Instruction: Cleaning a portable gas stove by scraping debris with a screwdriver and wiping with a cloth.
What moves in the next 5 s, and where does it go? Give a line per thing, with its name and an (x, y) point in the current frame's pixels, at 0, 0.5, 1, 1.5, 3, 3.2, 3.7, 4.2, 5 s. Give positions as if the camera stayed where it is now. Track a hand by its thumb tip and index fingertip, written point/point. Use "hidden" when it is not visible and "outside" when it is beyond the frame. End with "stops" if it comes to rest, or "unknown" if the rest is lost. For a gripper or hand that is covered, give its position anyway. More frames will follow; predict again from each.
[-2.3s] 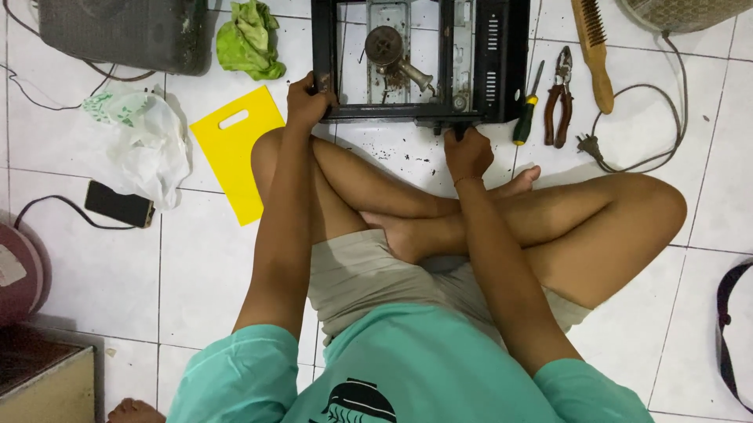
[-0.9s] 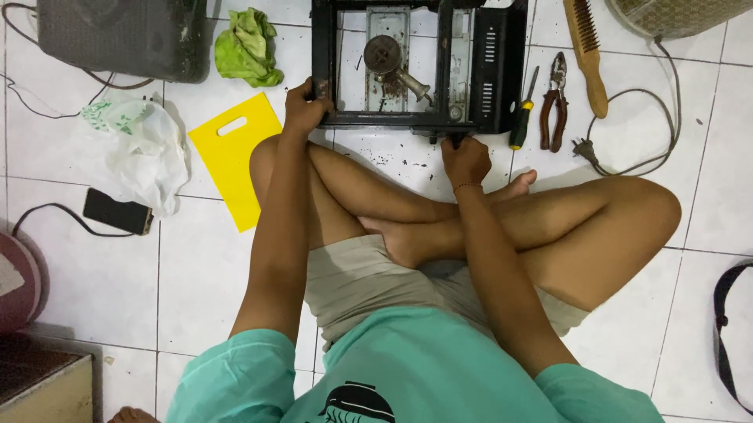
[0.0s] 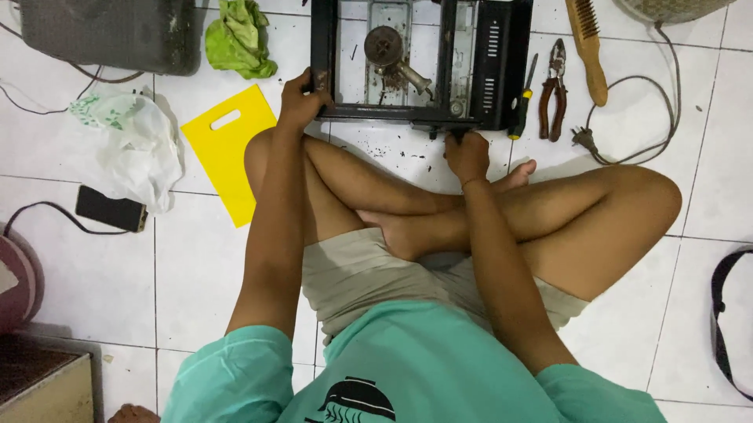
left hand: (326, 103)/(325, 84) (326, 104)/(326, 82) (326, 103)/(325, 81) (326, 103)/(326, 82) (327, 102)/(324, 80) (326, 104)/(324, 80) (327, 103)/(325, 84) (330, 100)/(313, 74) (327, 103)/(326, 82)

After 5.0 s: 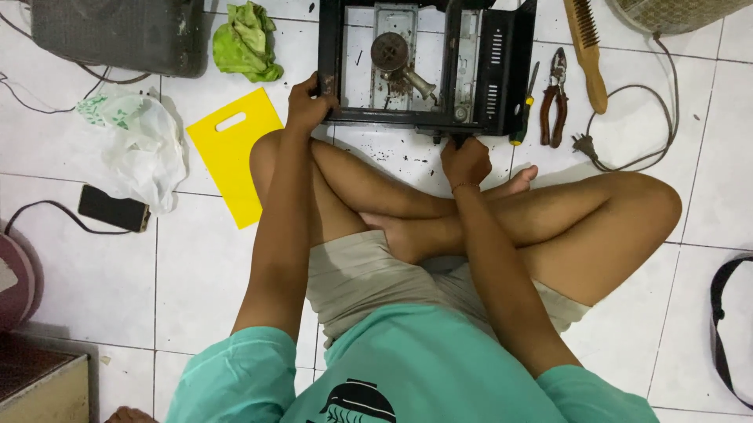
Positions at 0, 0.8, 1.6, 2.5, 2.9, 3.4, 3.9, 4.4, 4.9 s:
light green cloth: (246, 43) (247, 50) (539, 114) (500, 45) (494, 74) (488, 97) (472, 45) (475, 36) (487, 69)
left hand: (331, 104)/(330, 84) (261, 67)/(248, 67) (334, 81)/(305, 67) (345, 89)/(326, 101) (344, 92)/(325, 104) (337, 101)/(324, 105) stops
right hand: (451, 141)/(458, 151) (449, 166)/(454, 163) (536, 120)/(571, 108) (499, 64)/(498, 45) (514, 75)/(506, 56) (505, 101)/(498, 86) (487, 65)/(482, 29) (480, 54)/(485, 13) (489, 54)/(498, 44)

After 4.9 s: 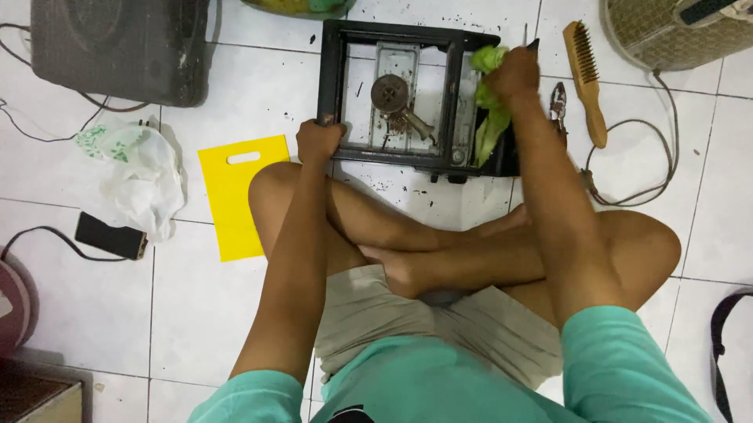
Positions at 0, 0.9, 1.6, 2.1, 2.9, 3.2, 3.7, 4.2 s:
light green cloth: (489, 100) (484, 106) (489, 58) (475, 64) (480, 52) (480, 66) (481, 72) (471, 56)
left hand: (339, 130)/(329, 134) (340, 131)/(331, 136) (342, 134)/(332, 137) (337, 134)/(331, 136) (333, 137)/(327, 136) (331, 134)/(326, 136) (347, 114)/(310, 82) (341, 117)/(309, 83)
right hand: (490, 83)/(500, 74) (484, 87)/(485, 69) (478, 73)/(484, 50) (473, 76)/(482, 52) (496, 42)/(485, 44) (502, 56)/(482, 58) (503, 70)/(485, 66) (496, 38)/(480, 44)

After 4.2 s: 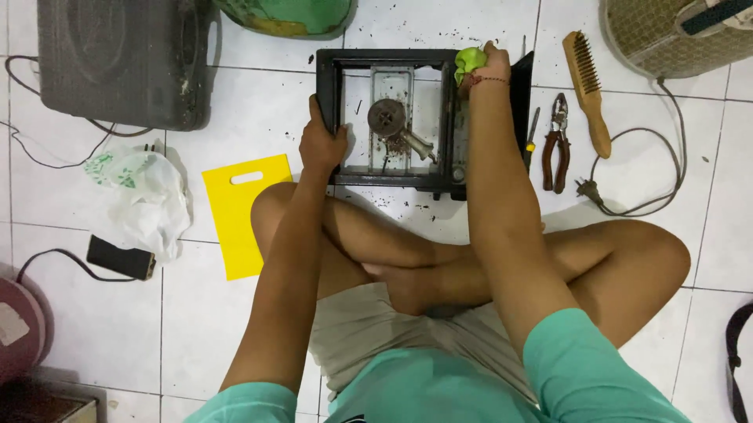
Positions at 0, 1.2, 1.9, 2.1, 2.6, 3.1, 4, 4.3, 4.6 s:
black portable gas stove: (420, 120) (416, 118) (425, 113) (428, 113) (430, 121) (430, 123) (430, 128) (436, 130) (437, 126)
light green cloth: (469, 63) (473, 68) (476, 64) (478, 68) (486, 83) (480, 81) (481, 84) (460, 74) (371, 71)
left hand: (342, 129)/(309, 96) (344, 125)/(306, 94) (352, 121)/(313, 92) (347, 117)/(315, 92) (346, 110)/(324, 100) (347, 114)/(325, 103) (347, 117)/(325, 105) (350, 121)/(328, 107) (343, 123)/(331, 109)
right hand: (494, 45)/(479, 52) (486, 45)/(483, 54) (495, 42)/(492, 45) (493, 44)/(493, 52) (506, 62)/(497, 71) (493, 53)/(497, 65) (494, 72)/(493, 73) (420, 79)/(407, 59) (339, 108)/(314, 105)

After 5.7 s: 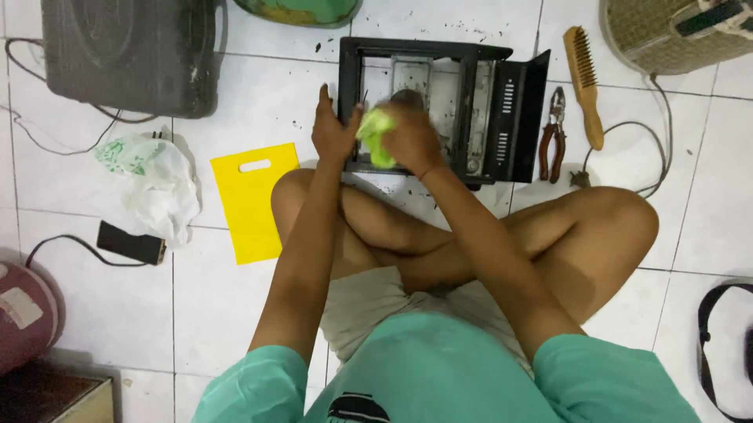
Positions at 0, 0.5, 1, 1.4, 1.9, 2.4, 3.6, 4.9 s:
black portable gas stove: (440, 110) (445, 105) (444, 106) (442, 105) (444, 107) (452, 97) stops
light green cloth: (376, 134) (429, 83) (431, 107) (430, 106) (433, 109) (440, 97) (448, 133) (477, 96)
left hand: (361, 105)/(323, 86) (360, 114)/(369, 78) (361, 117)/(370, 79) (361, 119)/(369, 80) (359, 121)/(370, 81) (364, 111)/(380, 78) (373, 111)/(380, 79) (366, 112)/(356, 64)
right hand: (388, 137)/(380, 107) (448, 70)/(452, 39) (431, 131)/(443, 120) (437, 145)/(447, 122) (438, 129)/(447, 129) (431, 119)/(450, 114) (447, 177)/(452, 147) (472, 129)/(473, 95)

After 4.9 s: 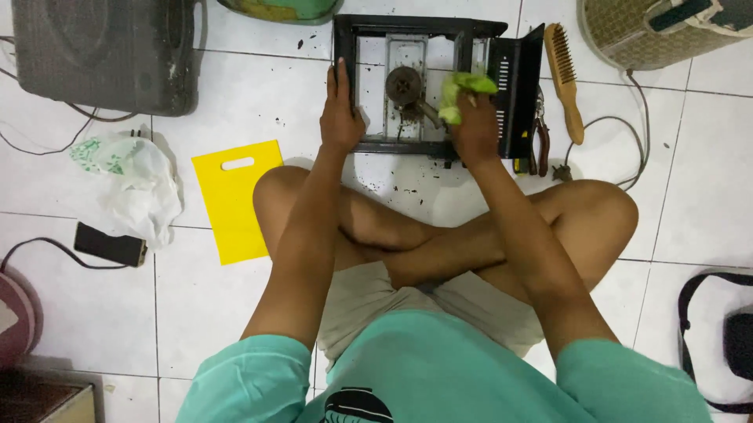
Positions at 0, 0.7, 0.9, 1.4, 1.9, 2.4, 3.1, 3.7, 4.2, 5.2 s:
black portable gas stove: (435, 88) (433, 87) (435, 91) (440, 80) (443, 77) stops
light green cloth: (461, 92) (459, 87) (461, 32) (465, 50) (470, 48) (465, 78) (384, 121) (382, 121) (379, 121) (390, 119)
left hand: (352, 110)/(340, 61) (349, 113)/(342, 67) (347, 116)/(342, 68) (356, 103)/(348, 54) (368, 92)/(353, 50) (362, 84)/(334, 56) (363, 92)/(336, 68) stops
right hand: (457, 124)/(457, 91) (447, 115)/(452, 87) (458, 58)/(457, 33) (462, 85)/(464, 56) (465, 84)/(470, 51) (454, 109)/(471, 78) (382, 136)/(381, 112) (390, 151)/(379, 124) (388, 152)/(378, 122) (395, 145)/(384, 119)

